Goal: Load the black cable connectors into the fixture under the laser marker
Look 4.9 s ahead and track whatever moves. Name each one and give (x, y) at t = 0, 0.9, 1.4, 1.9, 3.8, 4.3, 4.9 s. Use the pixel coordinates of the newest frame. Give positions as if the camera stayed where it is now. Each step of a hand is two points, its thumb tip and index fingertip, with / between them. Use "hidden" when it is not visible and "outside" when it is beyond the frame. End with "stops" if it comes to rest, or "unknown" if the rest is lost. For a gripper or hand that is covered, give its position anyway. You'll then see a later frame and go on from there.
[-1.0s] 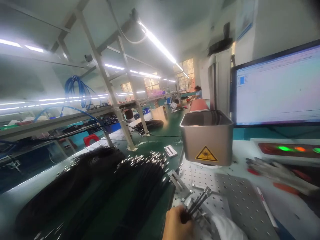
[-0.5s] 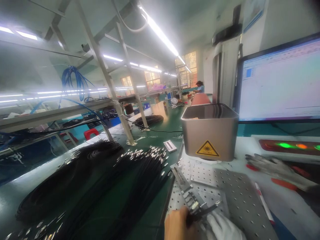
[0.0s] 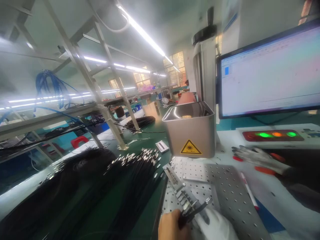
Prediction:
bunch of black cables with metal connectors: (190, 214) (183, 203) (177, 209) (177, 212) (180, 210) stops
left hand: (180, 227)/(181, 227) (183, 214)/(178, 220) (174, 220)/(170, 225) (172, 226)/(170, 230) (173, 220)/(174, 219) (174, 222)/(175, 222) (179, 221)/(178, 221)

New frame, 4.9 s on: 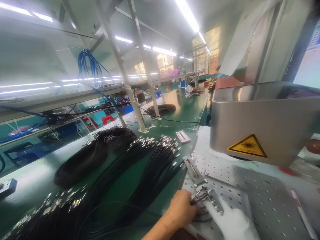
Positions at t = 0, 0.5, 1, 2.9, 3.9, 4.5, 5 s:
left hand: (196, 211)/(195, 211) (200, 211)/(199, 212) (194, 198)/(187, 203) (195, 196)/(197, 200) (197, 196)/(198, 201) (195, 197)/(196, 198) (190, 195)/(194, 195)
right hand: (223, 214)/(207, 203) (224, 214)/(205, 202) (213, 200)/(212, 194) (211, 195)/(214, 192) (225, 214)/(203, 199) (221, 211)/(202, 193) (207, 194)/(208, 188)

